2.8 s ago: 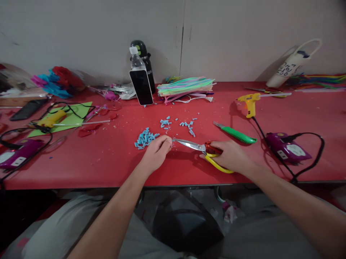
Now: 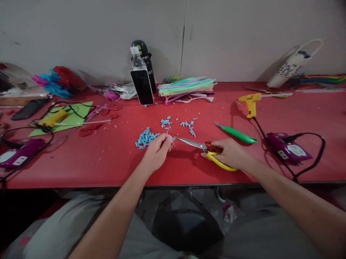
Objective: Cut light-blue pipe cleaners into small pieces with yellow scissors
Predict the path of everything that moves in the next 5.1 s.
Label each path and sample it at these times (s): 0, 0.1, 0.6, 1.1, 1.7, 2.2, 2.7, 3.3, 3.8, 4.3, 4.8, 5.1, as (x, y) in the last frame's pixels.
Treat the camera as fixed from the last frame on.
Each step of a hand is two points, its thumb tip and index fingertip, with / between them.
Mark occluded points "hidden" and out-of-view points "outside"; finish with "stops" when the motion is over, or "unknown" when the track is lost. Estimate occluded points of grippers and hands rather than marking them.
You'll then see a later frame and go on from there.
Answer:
yellow and red handled scissors: (206, 147) (206, 147) (207, 148) (206, 149) (207, 148) (206, 148) (206, 148) (206, 147) (220, 134) (223, 133) (215, 140) (205, 146)
left hand: (171, 139)/(170, 148) (171, 139)/(170, 148) (169, 140)/(168, 150) (170, 140)/(168, 151) (170, 140)/(168, 150) (170, 139)/(169, 150) (168, 138)/(167, 148) (148, 132)/(138, 143) (182, 138)/(183, 138) (190, 132)/(190, 132) (177, 128)/(175, 133) (172, 130)/(172, 136)
right hand: (206, 155)/(216, 155) (205, 155)/(217, 155) (204, 156)/(217, 155) (206, 156)/(216, 156) (205, 156)/(217, 155) (205, 155)/(217, 156) (205, 155)/(216, 155) (207, 155)/(215, 155) (219, 141)/(231, 146) (222, 140)/(235, 145) (212, 150)/(226, 150) (201, 156)/(215, 157)

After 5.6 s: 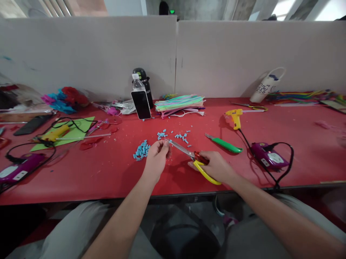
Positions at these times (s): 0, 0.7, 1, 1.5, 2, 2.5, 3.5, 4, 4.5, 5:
small light-blue pipe cleaner piece: (169, 141) (171, 139) (171, 139) (168, 139) (168, 148) stops
left hand: (169, 142)/(169, 148) (169, 142)/(171, 150) (170, 143)/(171, 149) (168, 142)/(169, 148) (166, 149)/(166, 156) (165, 149)/(164, 158) (169, 150)/(164, 159) (168, 149)/(165, 159) (169, 149)/(168, 158) (169, 149)/(168, 158)
right hand: (191, 165)/(204, 166) (192, 163)/(204, 167) (193, 162)/(204, 164) (195, 159)/(204, 162) (197, 164)/(210, 163) (198, 166)/(209, 165) (198, 166)/(209, 165) (200, 165)/(209, 165) stops

